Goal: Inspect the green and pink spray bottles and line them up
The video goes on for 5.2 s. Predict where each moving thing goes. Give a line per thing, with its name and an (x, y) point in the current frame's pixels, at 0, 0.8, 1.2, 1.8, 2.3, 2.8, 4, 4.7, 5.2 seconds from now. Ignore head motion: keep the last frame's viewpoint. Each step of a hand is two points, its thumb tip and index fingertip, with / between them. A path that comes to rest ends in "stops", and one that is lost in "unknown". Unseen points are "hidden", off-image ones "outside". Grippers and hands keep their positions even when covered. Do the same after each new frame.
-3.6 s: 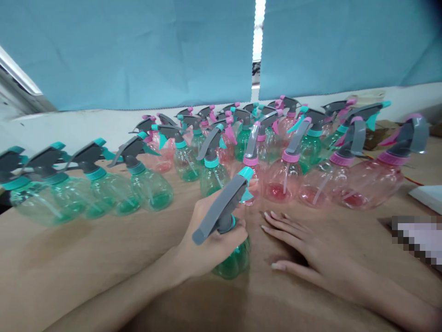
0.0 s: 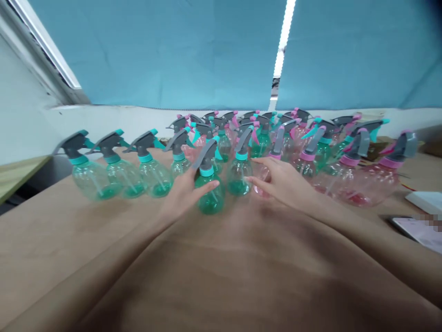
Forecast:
green spray bottle: (240, 165) (239, 164) (240, 167) (251, 201) (275, 218) (263, 208) hidden (268, 204) (267, 204)
right hand: (249, 178)/(251, 161) (234, 161)/(242, 161) (235, 164)/(242, 163) (247, 204)/(252, 193) (283, 258)/(273, 210) (288, 238)/(277, 207) stops

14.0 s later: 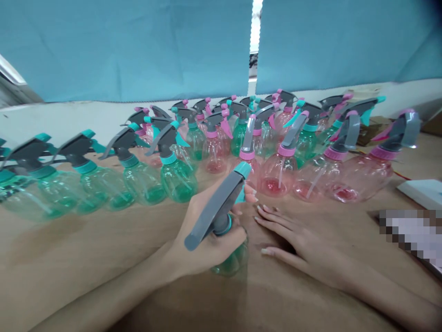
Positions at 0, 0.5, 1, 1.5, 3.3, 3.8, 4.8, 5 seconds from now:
green spray bottle: (224, 228) (225, 224) (227, 224) (226, 224) (228, 231) (224, 237) (209, 176) (209, 173)
left hand: (233, 227)/(257, 198) (241, 221)/(254, 194) (239, 218)/(245, 197) (237, 217)/(239, 208) (245, 216)/(243, 208) (255, 233)/(237, 174) (189, 255)/(195, 229) (193, 252)/(198, 228)
right hand: (267, 252)/(255, 217) (267, 252)/(256, 216) (267, 252)/(255, 216) (266, 253)/(256, 217) (265, 263)/(253, 219) (216, 283)/(223, 225) (207, 194)/(219, 178) (208, 189)/(219, 172)

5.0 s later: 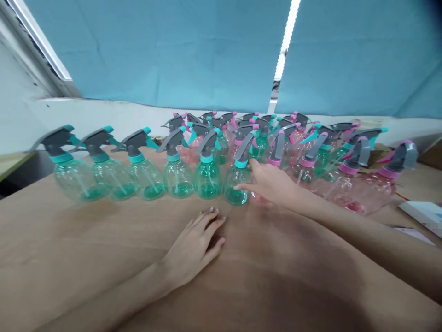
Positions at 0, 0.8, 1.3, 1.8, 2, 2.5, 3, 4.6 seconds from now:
pink spray bottle: (271, 167) (271, 167) (271, 167) (274, 174) (281, 187) (302, 222) (299, 222) (293, 214)
left hand: (222, 239)/(225, 220) (226, 234)/(230, 222) (239, 222)/(243, 217) (258, 222)/(260, 218) (271, 206)/(263, 196) (341, 206)/(321, 174) (314, 206)/(321, 191) (310, 209)/(314, 197)
right hand: (238, 186)/(247, 172) (269, 186)/(264, 180) (267, 176)/(279, 154) (269, 180)/(275, 172) (277, 195)/(283, 184) (287, 244)/(290, 219) (295, 267)/(280, 217) (298, 256)/(280, 223)

